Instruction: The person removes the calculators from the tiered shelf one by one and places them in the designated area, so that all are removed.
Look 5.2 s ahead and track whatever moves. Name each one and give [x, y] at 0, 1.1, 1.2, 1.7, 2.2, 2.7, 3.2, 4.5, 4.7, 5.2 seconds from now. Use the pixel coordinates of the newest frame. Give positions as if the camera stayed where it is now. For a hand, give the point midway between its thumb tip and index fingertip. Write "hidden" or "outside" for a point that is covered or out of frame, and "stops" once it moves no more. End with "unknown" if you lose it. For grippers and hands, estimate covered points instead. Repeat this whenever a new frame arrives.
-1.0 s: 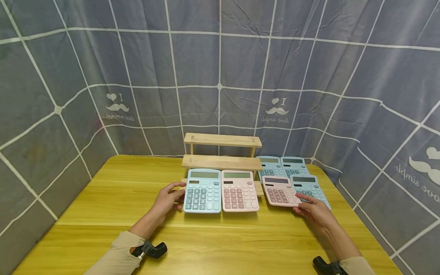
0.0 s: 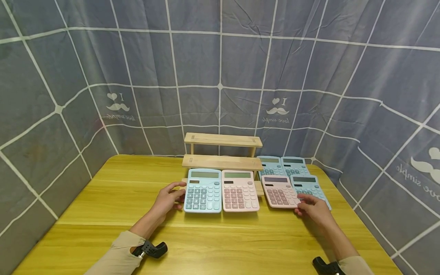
right hand: [297, 201] [309, 199] [313, 199] [323, 197] [323, 198] [323, 197] [318, 193] [283, 189] [278, 188] [265, 189]

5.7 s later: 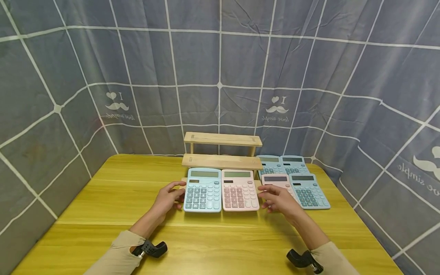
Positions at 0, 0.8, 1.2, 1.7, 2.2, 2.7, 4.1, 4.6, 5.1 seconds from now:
pink calculator: [239, 190] [239, 190] [240, 191] [240, 191] [240, 191] [241, 192] [256, 193] [264, 195] [274, 197]
right hand: [257, 192] [254, 195] [253, 199] [253, 199] [253, 199] [255, 201] [271, 201] [280, 203] [291, 205]

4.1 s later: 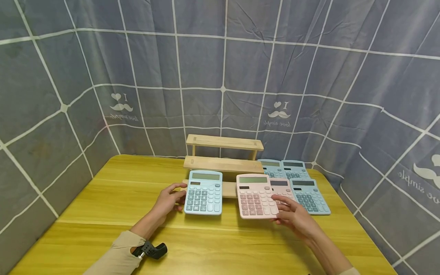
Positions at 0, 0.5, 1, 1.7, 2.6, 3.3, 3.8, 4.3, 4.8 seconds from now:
pink calculator: [256, 196] [264, 198] [274, 200] [290, 203] [309, 207] [321, 213] [326, 218] [326, 222] [326, 224]
right hand: [271, 205] [280, 207] [291, 209] [306, 213] [328, 219] [343, 224] [349, 229] [349, 231] [348, 233]

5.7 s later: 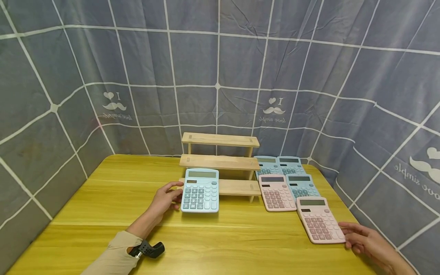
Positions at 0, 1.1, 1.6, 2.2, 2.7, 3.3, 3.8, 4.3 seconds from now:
right hand: [337, 230] [327, 213] [318, 208] [310, 206] [300, 203] [286, 200] [273, 199] [260, 199]

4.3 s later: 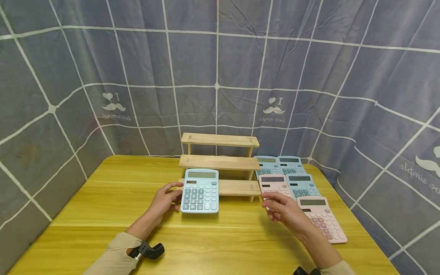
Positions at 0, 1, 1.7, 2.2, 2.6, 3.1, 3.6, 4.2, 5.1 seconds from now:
right hand: [260, 199] [236, 199] [226, 201] [220, 201] [217, 201] stops

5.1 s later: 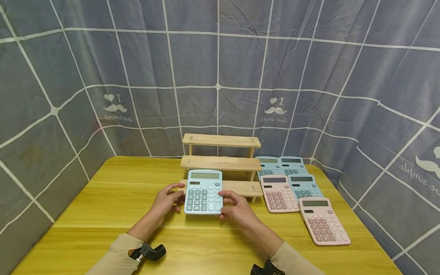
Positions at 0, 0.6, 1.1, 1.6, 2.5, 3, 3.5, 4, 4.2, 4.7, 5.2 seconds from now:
light blue calculator: [204, 192] [209, 193] [216, 194] [220, 194] [229, 198] [236, 201] [244, 204] [252, 207] [254, 209] [261, 215] [271, 220]
right hand: [217, 203] [222, 204] [229, 205] [234, 206] [243, 208] [251, 212] [259, 214] [268, 218] [270, 219] [277, 224] [287, 229]

